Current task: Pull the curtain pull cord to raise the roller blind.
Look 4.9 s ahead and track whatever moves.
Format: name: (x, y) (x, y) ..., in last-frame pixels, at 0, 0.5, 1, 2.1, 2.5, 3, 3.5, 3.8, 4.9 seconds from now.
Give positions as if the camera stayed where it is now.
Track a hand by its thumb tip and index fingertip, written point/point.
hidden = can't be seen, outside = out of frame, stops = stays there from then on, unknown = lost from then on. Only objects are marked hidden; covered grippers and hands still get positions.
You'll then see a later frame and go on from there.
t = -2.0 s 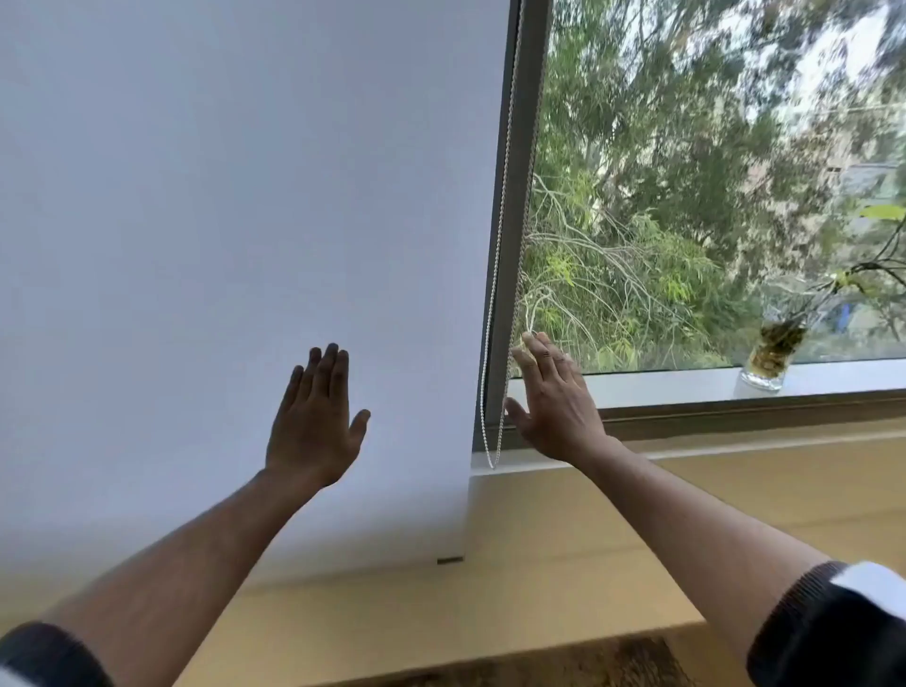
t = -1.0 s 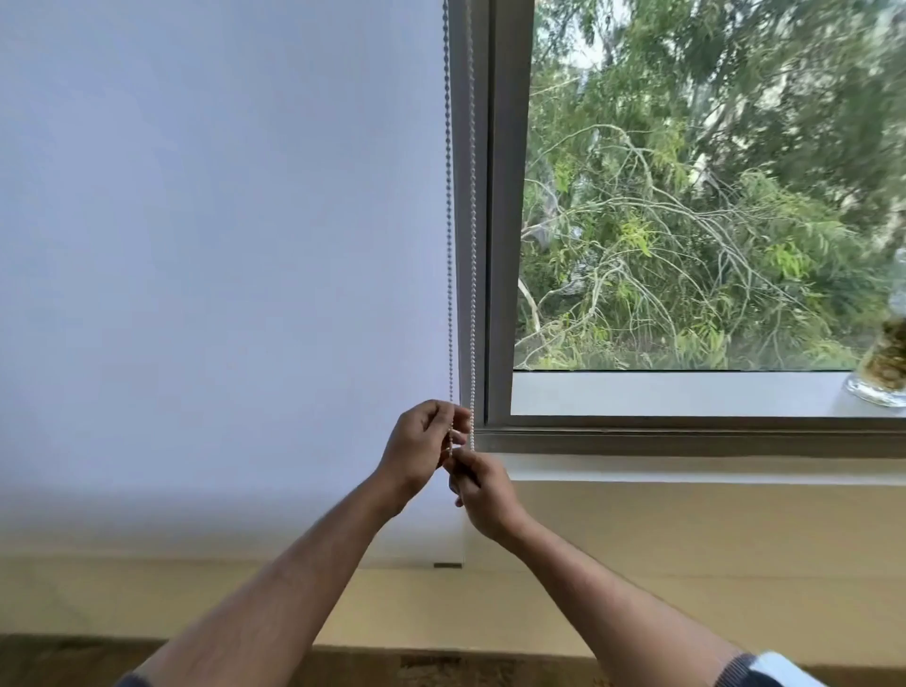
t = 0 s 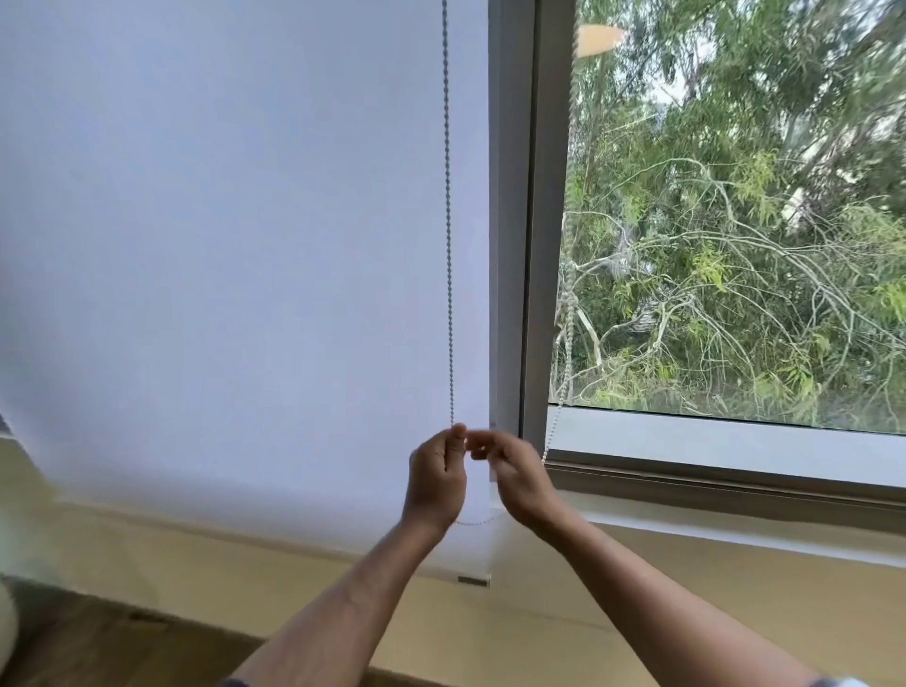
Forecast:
white beaded pull cord: (450, 269) (460, 269) (458, 269) (444, 290) (441, 273) (478, 246) (460, 207) (446, 210) (471, 245)
white roller blind: (252, 276) (255, 263) (279, 253) (293, 241) (260, 216) (219, 183) (151, 144) (155, 124) (184, 92)
left hand: (457, 427)/(474, 452) (473, 489)/(484, 501) (430, 291)/(476, 325) (425, 442)/(421, 498) (461, 507)/(448, 556) (431, 368)/(474, 401) (456, 261)/(456, 341) (447, 353)/(450, 431) (423, 218)/(487, 245)
right hand: (495, 449)/(469, 436) (474, 431)/(452, 431) (469, 476)/(450, 469) (469, 435)/(466, 408) (435, 398)/(408, 379) (495, 469)/(470, 455) (495, 517)/(459, 487) (490, 477)/(483, 429) (461, 413)/(443, 435)

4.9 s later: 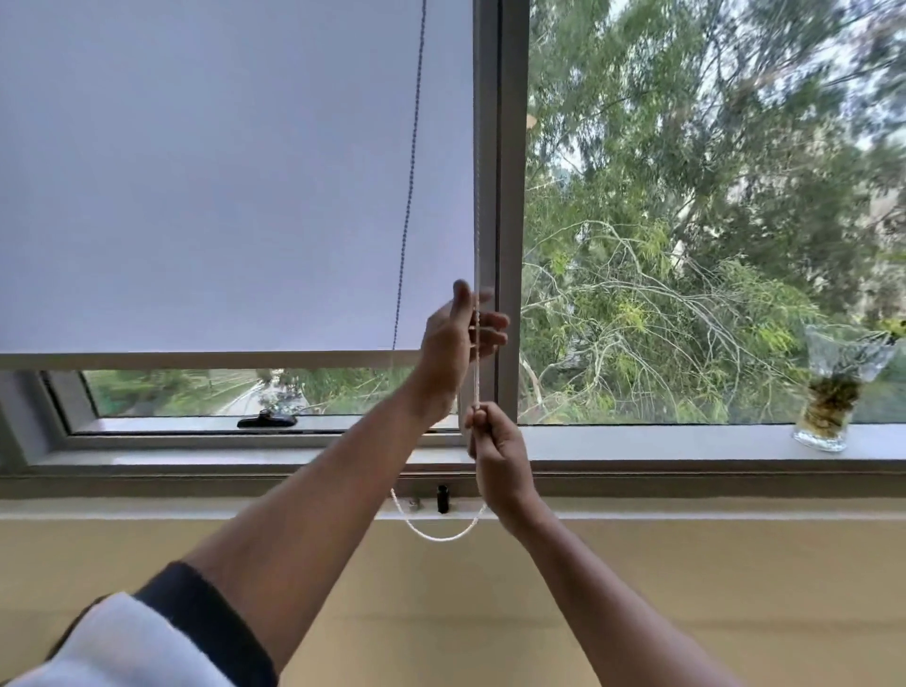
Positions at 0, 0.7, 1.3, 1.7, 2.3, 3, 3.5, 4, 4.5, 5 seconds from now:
white beaded pull cord: (477, 297) (459, 273) (475, 294) (462, 331) (456, 248) (462, 253) (469, 257) (446, 214) (461, 283) (450, 210)
white roller blind: (236, 184) (243, 153) (249, 123) (246, 98) (201, 32) (193, 16) outside outside outside outside
left hand: (460, 282)/(494, 298) (459, 350)/(468, 397) (468, 410)/(495, 432) (453, 214)/(491, 251) (455, 338)/(461, 382) (469, 421)/(468, 460) (446, 256)/(480, 287) (448, 241)/(445, 286) (465, 310)/(460, 348) (416, 228)/(447, 259)
right hand: (476, 417)/(468, 432) (505, 387)/(480, 397) (475, 374)/(462, 382) (465, 439)/(452, 442) (494, 457)/(479, 440) (460, 296)/(442, 306) (472, 398)/(456, 406) (484, 382)/(463, 393) (463, 214)/(440, 200) (455, 297)/(441, 305)

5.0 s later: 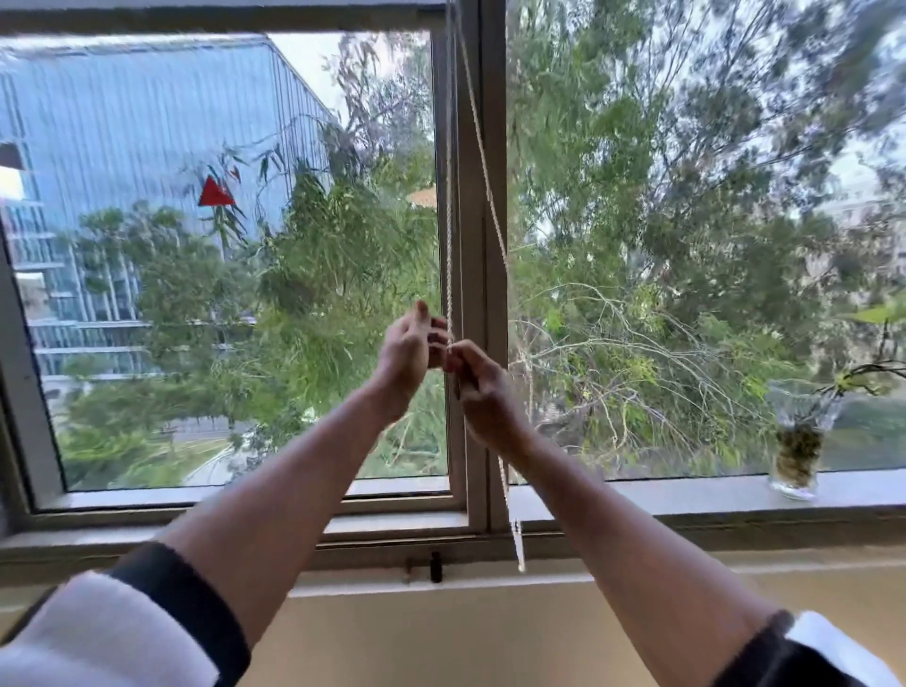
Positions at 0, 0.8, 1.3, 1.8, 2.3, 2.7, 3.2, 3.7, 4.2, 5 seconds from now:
white beaded pull cord: (450, 290) (474, 236) (460, 248) (478, 206) (461, 151) (497, 180) (426, 130) (458, 53) (465, 106) (434, 85)
white roller blind: (226, 14) outside outside outside outside outside outside outside outside outside
left hand: (419, 305)/(447, 331) (477, 250)/(490, 311) (485, 269)/(482, 318) (403, 97)/(450, 132) (464, 175)/(461, 212) (497, 206)/(495, 240) (397, 145)/(448, 176) outside/(456, 35) (465, 133)/(477, 162) (385, 80)/(413, 68)
right hand: (455, 365)/(443, 373) (501, 278)/(483, 281) (461, 188)/(437, 185) (438, 287)/(424, 293) (480, 321)/(459, 321) (490, 103)/(460, 52) (438, 191)/(394, 167) (474, 218)/(431, 203) (486, 46)/(467, 32) (448, 168)/(424, 125)

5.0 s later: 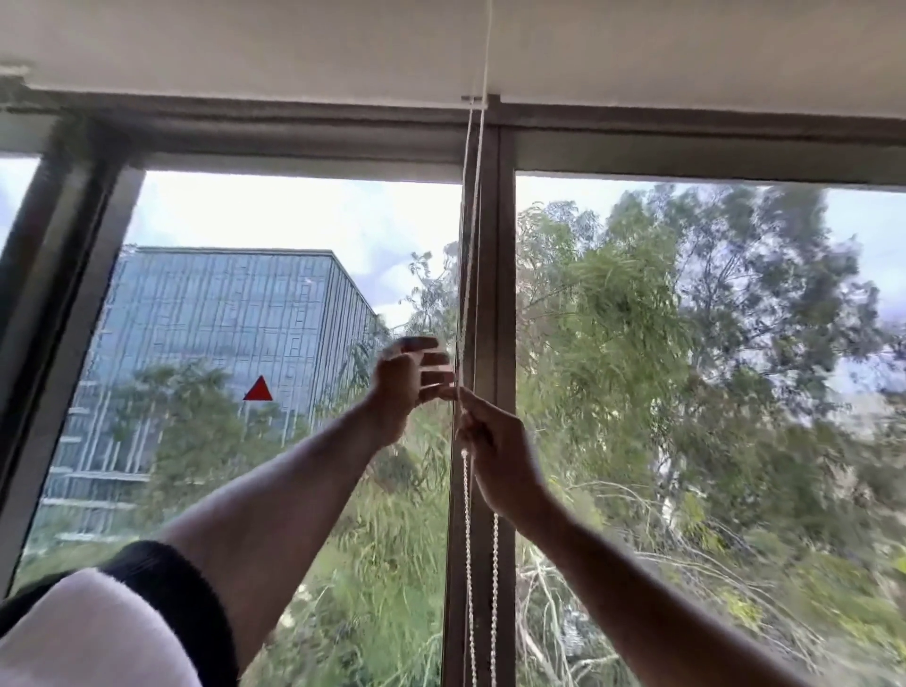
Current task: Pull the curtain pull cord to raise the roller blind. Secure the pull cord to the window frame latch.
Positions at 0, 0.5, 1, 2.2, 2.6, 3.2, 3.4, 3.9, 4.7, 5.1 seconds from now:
white beaded pull cord: (460, 361) (469, 342) (484, 400) (397, 612) (434, 613) (437, 627) (432, 630) (433, 640) (399, 636) (408, 639)
white roller blind: (248, 51) (245, 16) (280, 84) hidden hidden hidden hidden hidden hidden hidden
left hand: (424, 354)/(445, 348) (462, 331)/(488, 323) (474, 376)/(500, 374) outside outside outside outside outside outside outside
right hand: (467, 420)/(449, 387) (476, 449)/(444, 432) (477, 437)/(460, 450) outside outside outside outside outside outside outside

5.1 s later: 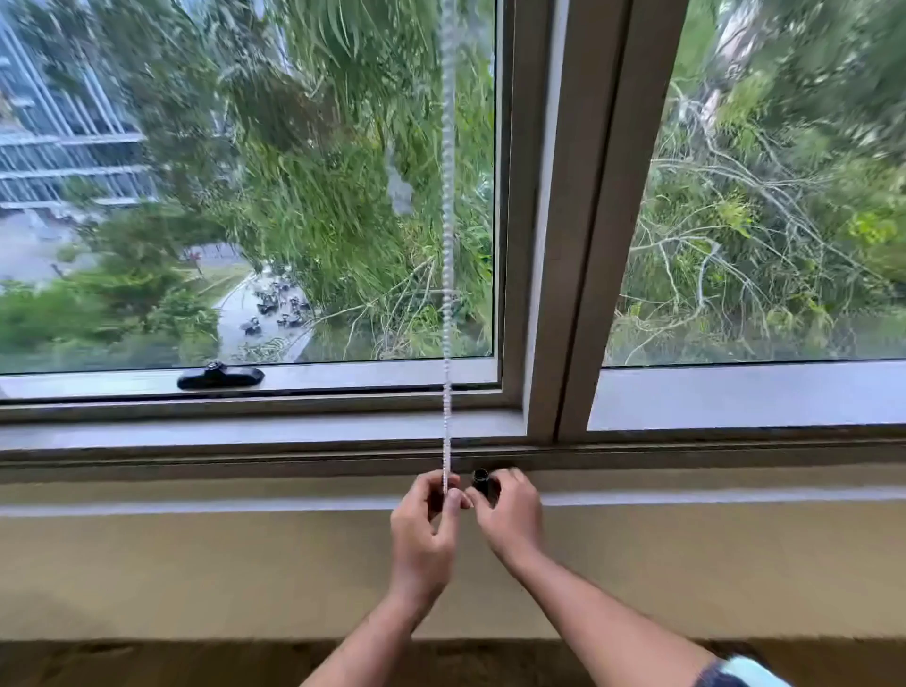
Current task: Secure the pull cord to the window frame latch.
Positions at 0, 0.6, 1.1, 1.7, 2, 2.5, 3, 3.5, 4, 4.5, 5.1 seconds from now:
white beaded pull cord: (447, 269) (502, 288) (445, 284) (476, 283) (444, 276) (462, 273) (469, 269) (391, 279) (435, 276) (431, 277) (342, 287)
black cord weight: (483, 484) (500, 519) (491, 524) (488, 532) (489, 526) (485, 516) (484, 516) (471, 524) (472, 518) (465, 509) (403, 501)
left hand: (452, 490)/(457, 481) (482, 488)/(482, 481) (472, 497)/(472, 491) (467, 509)/(464, 498) (466, 513)/(464, 505) (463, 509)/(446, 478) (462, 498)/(479, 490) (465, 504)/(498, 501) (458, 503)/(493, 488) (454, 493)/(488, 492) (391, 489)/(424, 486)
right hand: (469, 491)/(482, 488) (473, 519)/(505, 529) (461, 526)/(490, 531) (467, 545)/(471, 530) (472, 535)/(474, 524) (459, 519)/(468, 512) (459, 525)/(467, 509) (484, 501)/(475, 504) (496, 494)/(492, 514) (485, 492)/(482, 500) (454, 505)/(448, 481)

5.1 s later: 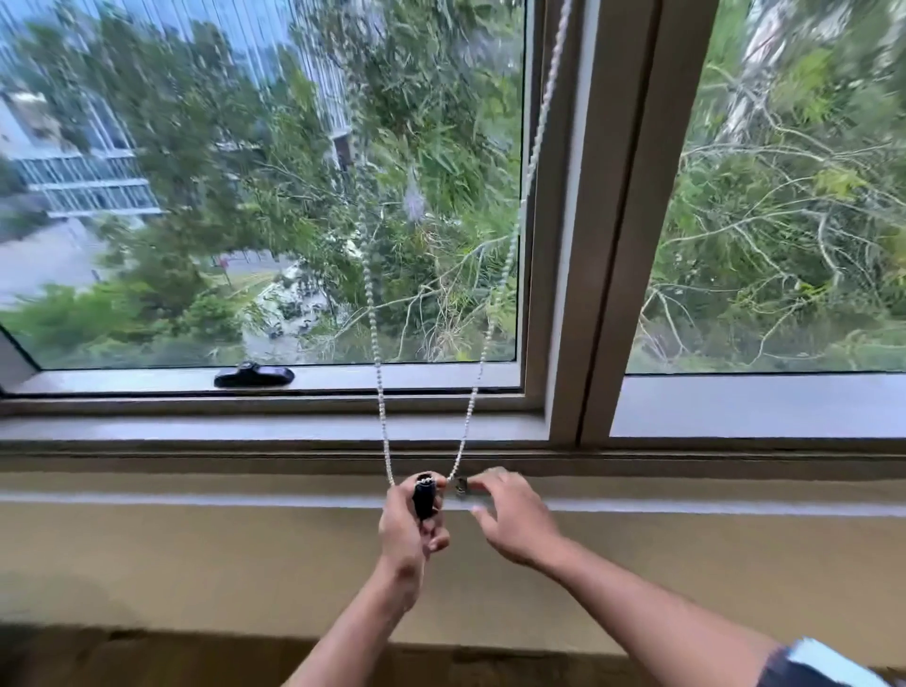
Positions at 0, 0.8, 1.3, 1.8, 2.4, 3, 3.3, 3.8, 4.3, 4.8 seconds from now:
white beaded pull cord: (369, 290) (394, 281) (438, 284) (481, 286) (551, 288) (564, 283) (572, 277) (540, 284) (552, 290) (562, 289)
black cord weight: (425, 497) (411, 503) (453, 497) (489, 511) (486, 514) (482, 508) (483, 507) (483, 511) (486, 516) (489, 516)
small shiny clip: (460, 487) (474, 500) (503, 492) (510, 495) (492, 501) (490, 496) (489, 494) (490, 499) (491, 506) (494, 507)
left hand: (413, 485)/(445, 484) (398, 490)/(432, 488) (442, 488)/(472, 483) (480, 496)/(507, 499) (472, 500)/(507, 509) (466, 495)/(500, 498) (470, 498)/(501, 498) (469, 501)/(501, 499) (471, 505)/(501, 500) (478, 504)/(508, 502)
right hand: (473, 505)/(468, 481) (459, 516)/(458, 496) (502, 495)/(501, 478) (510, 504)/(505, 476) (502, 509)/(497, 484) (499, 504)/(494, 482) (497, 507)/(494, 483) (499, 509)/(494, 485) (499, 518)/(494, 493) (501, 521)/(494, 494)

